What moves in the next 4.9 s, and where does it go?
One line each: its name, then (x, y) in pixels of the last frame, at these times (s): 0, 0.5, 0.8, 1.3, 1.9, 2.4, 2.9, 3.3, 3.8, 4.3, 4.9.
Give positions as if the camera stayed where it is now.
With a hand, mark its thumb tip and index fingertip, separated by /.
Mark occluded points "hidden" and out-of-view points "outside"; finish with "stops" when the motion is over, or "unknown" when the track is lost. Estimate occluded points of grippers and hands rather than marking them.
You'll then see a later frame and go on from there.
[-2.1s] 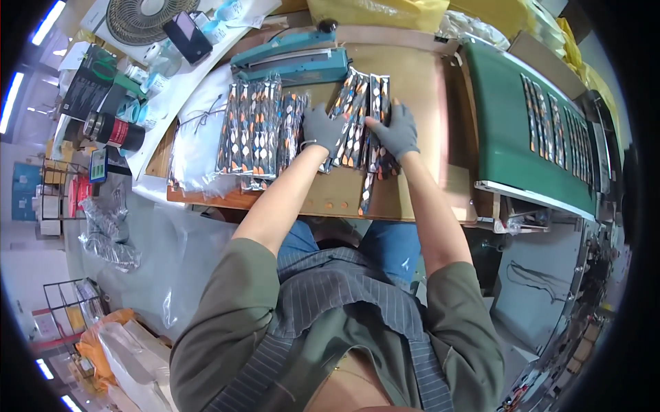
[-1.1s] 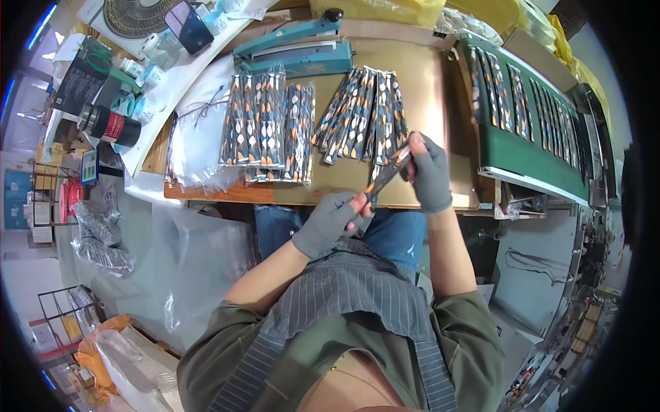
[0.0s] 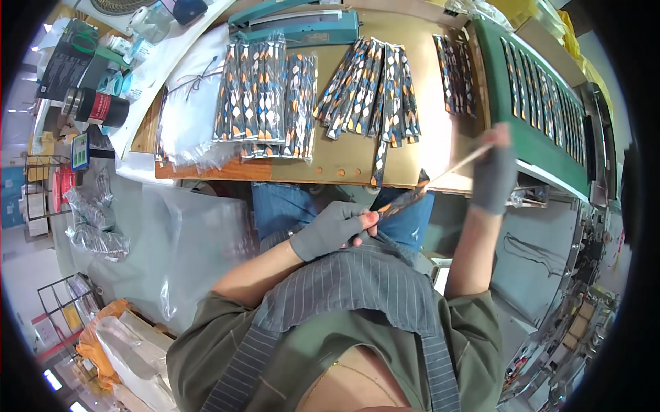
patterned chopstick sleeve: (397, 204) (484, 95) hidden hidden hidden hidden hidden hidden hidden hidden hidden
small bunch of wrapped chopsticks: hidden hidden hidden (351, 76) (385, 101) (401, 168) (407, 150) (326, 83) hidden hidden hidden
single wrapped chopstick pack: hidden hidden hidden hidden hidden hidden hidden hidden (368, 65) (435, 187) (345, 78)
left hand: (374, 213)/(370, 234) (366, 151)/(365, 153) (346, 88)/(336, 81) (344, 96)/(339, 96) (368, 125)/(369, 124) (386, 184)/(386, 186) (361, 197)/(360, 206) (341, 99)/(331, 95) (362, 87)/(350, 91) (399, 221)/(394, 228) (347, 126)/(338, 130)
right hand: (500, 136)/(490, 145) (505, 96)/(498, 91) outside (437, 134)/(431, 134) (394, 74)/(389, 78) (418, 123)/(414, 123) (434, 95)/(422, 108) (382, 106)/(391, 109) (470, 156)/(456, 154) (481, 138)/(466, 147) (582, 254)/(586, 243)

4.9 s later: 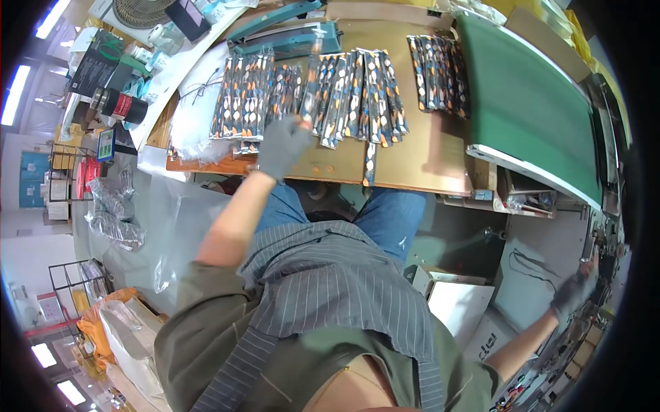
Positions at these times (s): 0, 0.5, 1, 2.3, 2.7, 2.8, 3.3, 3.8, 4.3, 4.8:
single wrapped chopstick pack: (370, 160) (363, 160) (361, 175) hidden (293, 34) (227, 47) (162, 89) stops
bundle of wrapped chopsticks: (359, 98) (359, 98) (359, 98) (359, 98) (359, 98) (359, 98) (359, 100) (346, 117) (327, 95) (303, 184)
left hand: (312, 125)/(309, 130) (359, 167)/(352, 174) (344, 216)/(345, 206) (345, 93)/(329, 72) (295, 68)/(307, 76) (231, 74)/(237, 80) (305, 68)/(287, 62) (345, 77)/(339, 86) (324, 127)/(323, 80) (192, 131)/(195, 132)
right hand: (587, 263)/(592, 250) (558, 327)/(564, 329) (466, 227)/(468, 214) (403, 75)/(413, 79) (439, 64)/(457, 69) (445, 71)/(469, 78) (414, 63)/(442, 70) (351, 83)/(345, 89) (302, 112)/(329, 56) (292, 116)/(296, 123)

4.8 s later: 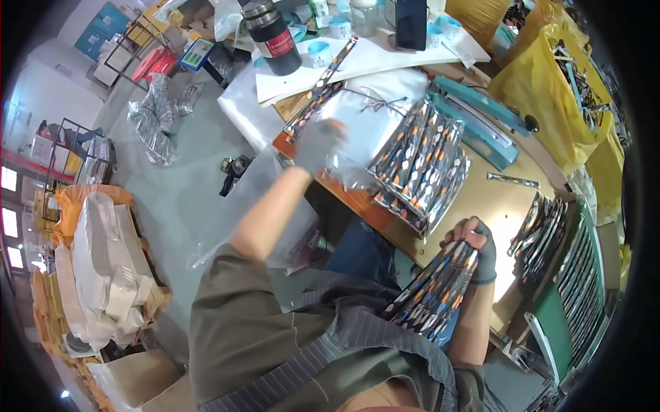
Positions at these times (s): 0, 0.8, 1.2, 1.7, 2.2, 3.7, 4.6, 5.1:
bundle of wrapped chopsticks: (438, 288) (423, 282) (432, 302) (425, 296) (438, 317) (521, 253) (469, 213) (459, 166)
small clear plastic bag: hidden hidden (348, 154) (432, 209) (489, 246) (522, 256) (470, 214) (460, 166)
left hand: (341, 140)/(340, 140) (303, 209)/(322, 217) (363, 142)/(354, 136) (458, 228)/(454, 226) (469, 287)/(458, 277) (523, 201)/(512, 196) (477, 209)/(475, 187) (478, 151)/(466, 141)
right hand: (473, 233)/(465, 235) (448, 222)/(436, 193) (476, 244)/(466, 234) (461, 237)/(450, 226) (494, 256)/(482, 238) (566, 258)/(567, 253) (519, 164)/(523, 168) (515, 124)/(520, 127)

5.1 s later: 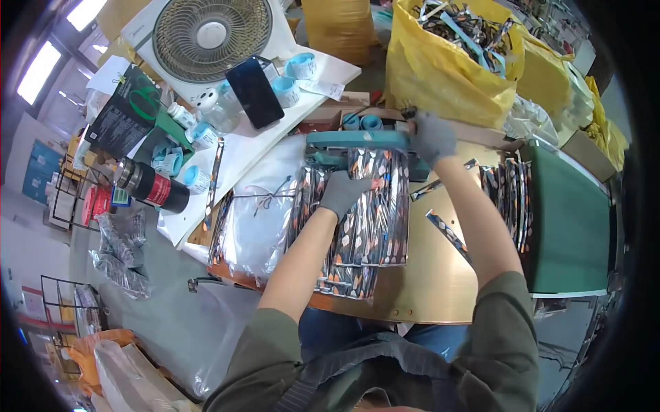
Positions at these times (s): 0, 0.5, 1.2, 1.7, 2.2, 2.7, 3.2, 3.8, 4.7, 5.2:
bundle of wrapped chopsticks: (371, 209) (368, 213) (398, 225) stops
small clear plastic bag: (371, 209) (368, 213) (398, 225) stops
bundle of wrapped chopsticks: (507, 204) (507, 204) (503, 205) (477, 212) (509, 217) (440, 337) (383, 353) (404, 357) (484, 293) (486, 305)
small clear plastic bag: hidden hidden hidden hidden hidden hidden (261, 236) (354, 274) (482, 292) (486, 305)
single wrapped chopstick pack: (438, 182) (438, 182) (458, 169) hidden hidden hidden hidden hidden hidden hidden
left hand: (381, 183)/(369, 175) (372, 188)/(364, 183) (442, 200)/(442, 175) (483, 192)/(461, 193) (491, 270)/(495, 203) (444, 328)/(459, 313) (254, 222)/(249, 226) (307, 249)/(311, 255) (451, 259)/(444, 252) (489, 280)/(485, 268)
right hand: (412, 122)/(420, 121) (406, 128)/(415, 130) (483, 187)/(505, 172) (502, 184)/(507, 197) (502, 264)/(525, 199) (467, 310)/(462, 240) (376, 298)/(364, 294) (427, 305)/(401, 267) (531, 285)/(533, 280) (545, 284)/(548, 277)

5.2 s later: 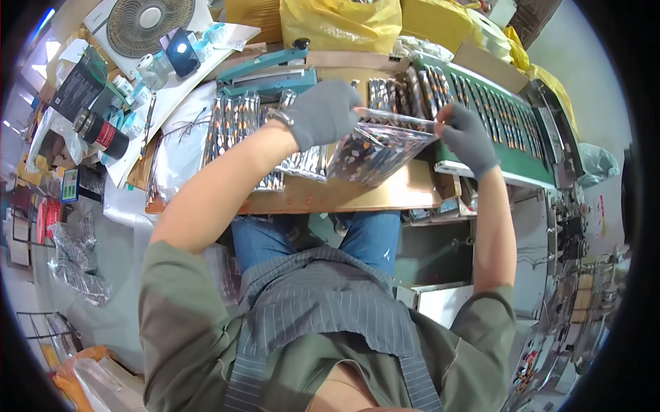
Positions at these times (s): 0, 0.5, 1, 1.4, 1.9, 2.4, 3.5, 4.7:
teal heat sealer: (268, 76) (268, 76) (259, 75) (256, 83) stops
bundle of wrapped chopsticks: (378, 149) (304, 132) (284, 127) (280, 129) (295, 130) (247, 178) hidden hidden
small clear plastic bag: (378, 149) (304, 132) (284, 127) (280, 129) (295, 130) (247, 178) hidden hidden
stack of bagged chopsticks: hidden hidden (261, 177) (261, 177) (294, 151) (251, 196) (180, 267) hidden
stack of bagged chopsticks: (233, 129) (233, 129) (233, 129) (233, 129) (233, 129) hidden (240, 136) (143, 256)
large clear plastic sack: (165, 271) (165, 271) (165, 271) (165, 271) (165, 271) (165, 271) (185, 276) (167, 256)
left hand: (355, 105)/(356, 107) (314, 130)/(310, 109) (280, 105)/(268, 112) (273, 103)/(266, 115) (294, 122)/(275, 126) (211, 193)/(198, 184) (138, 310)/(146, 322) (174, 324)/(166, 321)
right hand: (439, 128)/(440, 123) (330, 74)/(339, 80) (292, 46)/(301, 43) (297, 60)/(304, 62) (315, 139)/(324, 139) (278, 172)/(255, 171) (156, 199)/(135, 169) (149, 276)/(128, 256)

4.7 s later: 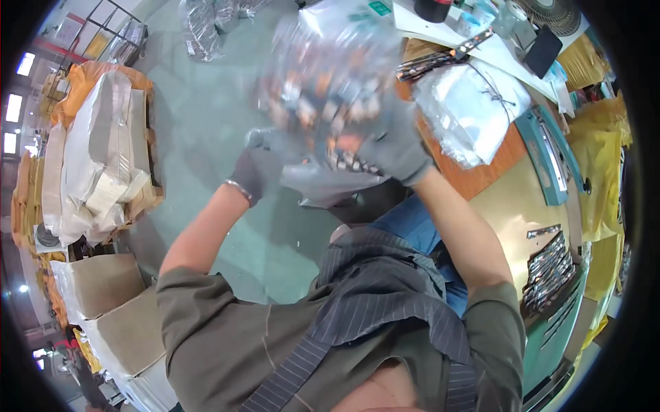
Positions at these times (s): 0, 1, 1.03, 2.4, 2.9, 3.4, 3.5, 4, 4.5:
bundle of wrapped chopsticks: (547, 273) (547, 273) (547, 273) (524, 269) (477, 270) (466, 273) (470, 278) (493, 306) (558, 274)
small clear plastic bag: hidden hidden hidden hidden (455, 118) (493, 188) (492, 176) (508, 292) (556, 264)
left hand: (278, 173)/(273, 162) (370, 168)/(382, 138) (395, 171)/(407, 146) (519, 279)/(534, 261) (462, 109)/(453, 98) (497, 161)/(496, 171) (515, 151)/(508, 156) (512, 288)/(513, 279) (560, 232)/(554, 219)
right hand: (353, 139)/(360, 96) (542, 173)/(559, 164) (551, 195)/(568, 193) (548, 258)/(564, 238) (518, 227)/(510, 225) (508, 239)/(504, 231) (518, 253)/(521, 228) (486, 309)/(481, 282) (557, 293)/(557, 294)

